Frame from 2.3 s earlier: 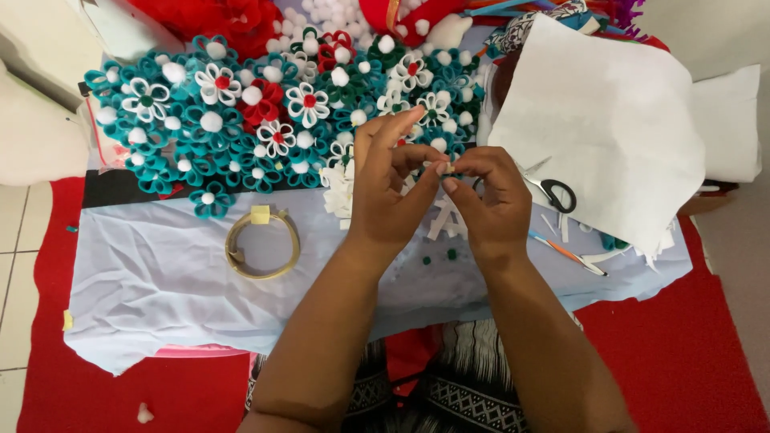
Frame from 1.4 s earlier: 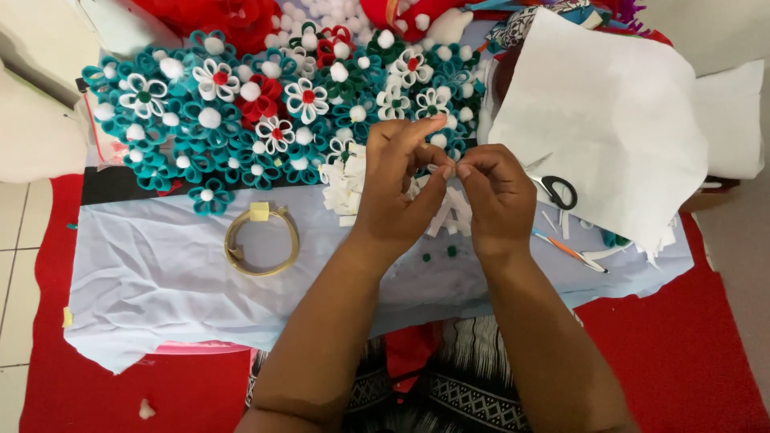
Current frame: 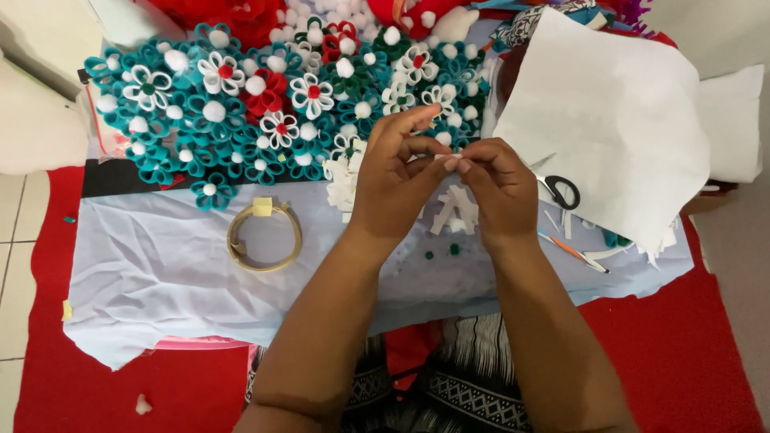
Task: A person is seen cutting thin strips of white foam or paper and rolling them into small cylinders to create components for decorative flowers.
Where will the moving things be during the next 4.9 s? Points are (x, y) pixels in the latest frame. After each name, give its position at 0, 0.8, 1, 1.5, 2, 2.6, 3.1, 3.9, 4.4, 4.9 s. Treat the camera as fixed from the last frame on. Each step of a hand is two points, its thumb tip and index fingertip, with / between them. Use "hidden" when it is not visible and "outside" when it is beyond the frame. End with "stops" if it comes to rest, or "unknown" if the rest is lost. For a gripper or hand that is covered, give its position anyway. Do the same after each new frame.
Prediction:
white foam strip: (443, 215) (443, 215) (443, 215) (446, 214) (446, 206) (464, 180) (446, 178) (459, 162) (464, 162) (456, 162)
left hand: (452, 157)/(436, 108) (364, 148)/(364, 101) (370, 147)/(372, 101) (421, 148)/(423, 115) (428, 150)/(430, 113) (467, 178)/(452, 119) (454, 160)/(432, 111) (452, 158)/(435, 116) (450, 159)/(440, 120) (442, 156)/(435, 120)
right hand: (464, 161)/(459, 159) (462, 174)/(460, 176) (465, 173)/(462, 177) (459, 204)/(466, 199) (446, 208)/(450, 202) (459, 177)/(467, 179) (444, 176)/(448, 168) (462, 166)/(464, 168) (461, 168)/(460, 160) (471, 166)/(468, 153)

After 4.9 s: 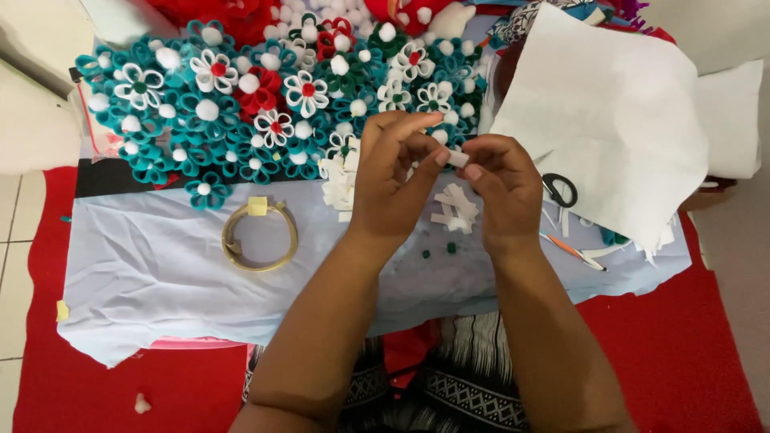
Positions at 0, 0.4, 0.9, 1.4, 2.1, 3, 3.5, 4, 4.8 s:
left hand: (442, 151)/(435, 115) (441, 148)/(431, 112) (449, 150)/(437, 113) (452, 161)/(426, 101) (453, 165)/(427, 96) (451, 170)/(430, 96) (448, 157)/(424, 97) stops
right hand: (471, 162)/(468, 149) (461, 164)/(459, 157) (456, 158)/(456, 157) (474, 153)/(468, 155) (487, 151)/(486, 158) (466, 165)/(464, 156) (458, 163)/(455, 160) (460, 159)/(458, 156) (472, 151)/(464, 156)

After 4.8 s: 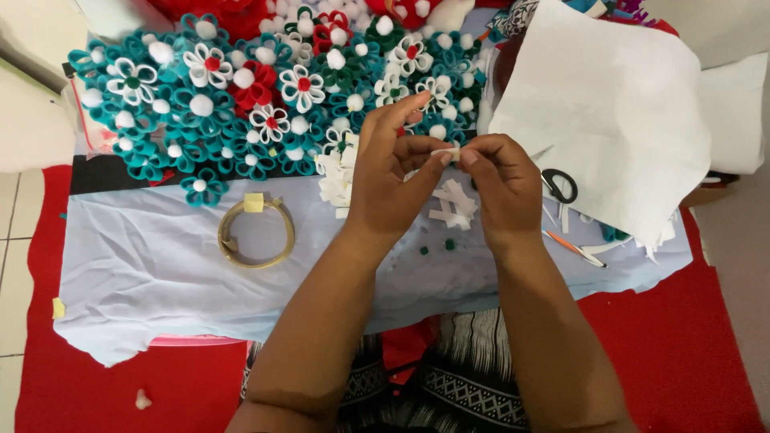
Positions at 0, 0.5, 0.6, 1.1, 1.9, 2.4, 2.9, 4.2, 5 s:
white foam strip: (448, 154) (447, 152) (448, 152) (448, 148) (449, 154) (465, 157) (407, 154) hidden hidden
white foam strip: hidden hidden hidden hidden hidden hidden hidden (460, 194) (462, 176)
left hand: (443, 151)/(424, 97) (441, 149)/(423, 97) (443, 148)/(425, 101) (444, 147)/(433, 106) (450, 151)/(443, 110) (411, 134)/(396, 99) (338, 128)/(301, 104) (273, 187)/(260, 114) (417, 148)/(408, 116)
right hand: (471, 148)/(462, 154) (464, 148)/(466, 138) (467, 147)/(473, 145) (462, 147)/(462, 145) (457, 153)/(460, 154) (480, 154)/(481, 161) (418, 158)/(419, 161) (463, 191)/(468, 185) (469, 176)/(465, 165)

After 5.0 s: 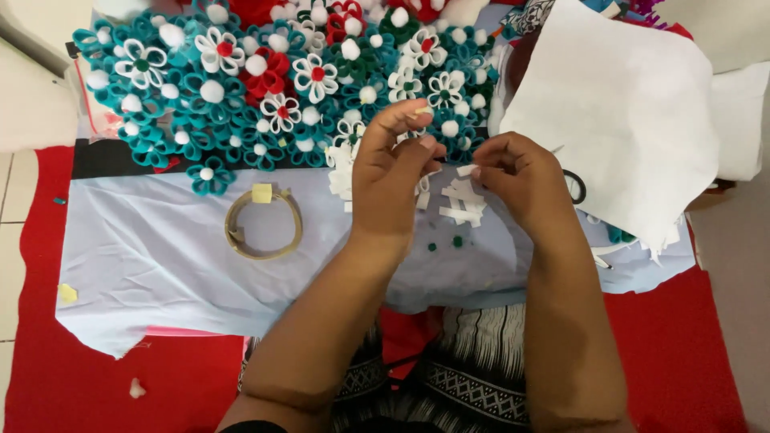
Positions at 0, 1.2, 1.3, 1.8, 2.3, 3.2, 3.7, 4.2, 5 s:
white foam strip: (468, 171) (482, 146) (480, 147) (472, 154) (462, 153) (463, 145) (455, 143) (455, 146) (467, 180)
left hand: (427, 140)/(420, 107) (461, 153)/(442, 97) (464, 152)/(448, 99) (461, 164)/(446, 101) (451, 151)/(430, 92) (455, 146)/(427, 91) (451, 144)/(422, 91) (455, 149)/(431, 97) (471, 180)/(486, 132)
right hand: (476, 171)/(472, 160) (476, 147)/(485, 151) (471, 151)/(482, 151) (472, 147)/(474, 142) (468, 148)/(465, 144) (474, 144)/(468, 138) (468, 147)/(467, 135) (469, 150)/(464, 147) (487, 136)/(491, 132)

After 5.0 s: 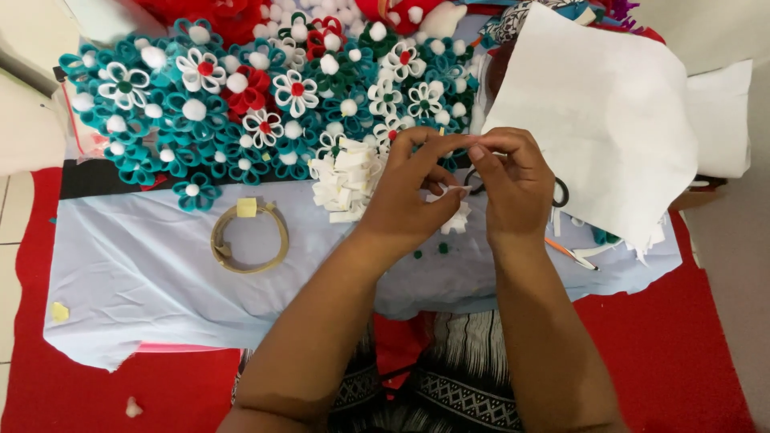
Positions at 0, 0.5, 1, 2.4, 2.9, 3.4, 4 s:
white foam strip: (456, 189) (441, 161) (443, 167) (446, 155) stops
left hand: (461, 189)/(472, 141) (438, 161)/(416, 105) (442, 168)/(420, 105) (441, 151)/(418, 103) (448, 155)/(424, 106) (445, 156)/(423, 108) (440, 152)/(429, 110)
right hand: (475, 145)/(478, 141) (471, 158)/(474, 160) (458, 162)/(462, 166) (457, 157)/(457, 155) (456, 162)/(452, 160) (463, 155)/(454, 155) (456, 155)/(457, 157)

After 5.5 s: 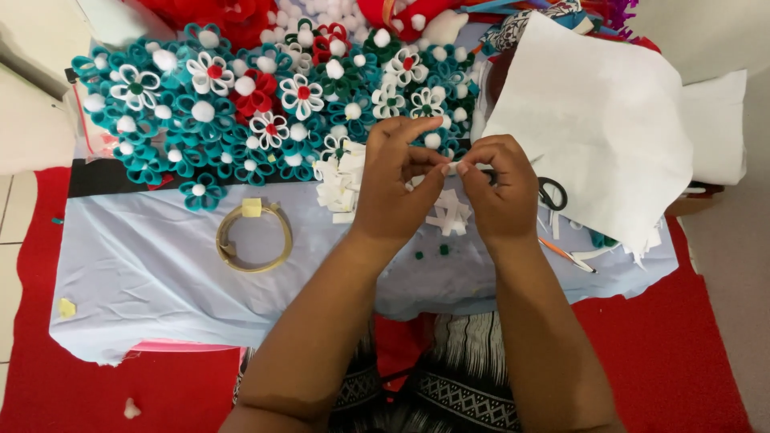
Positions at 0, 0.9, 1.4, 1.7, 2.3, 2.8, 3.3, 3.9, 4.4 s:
white foam strip: hidden hidden hidden hidden hidden hidden (448, 169) (455, 148) (290, 97)
left hand: (442, 163)/(437, 122) (322, 153)/(307, 105) (327, 158)/(311, 106) (325, 153)/(310, 104) (354, 130)/(358, 94) (453, 167)/(465, 138) (440, 154)/(450, 129) (441, 158)/(441, 120) (295, 113)/(260, 89)
right hand: (465, 158)/(462, 163) (448, 164)/(444, 166) (448, 164)/(442, 165) (447, 162)/(444, 164) (445, 183)/(439, 181) (436, 200)/(448, 211) (457, 156)/(450, 159) (474, 147)/(456, 139) (437, 177)/(433, 173)

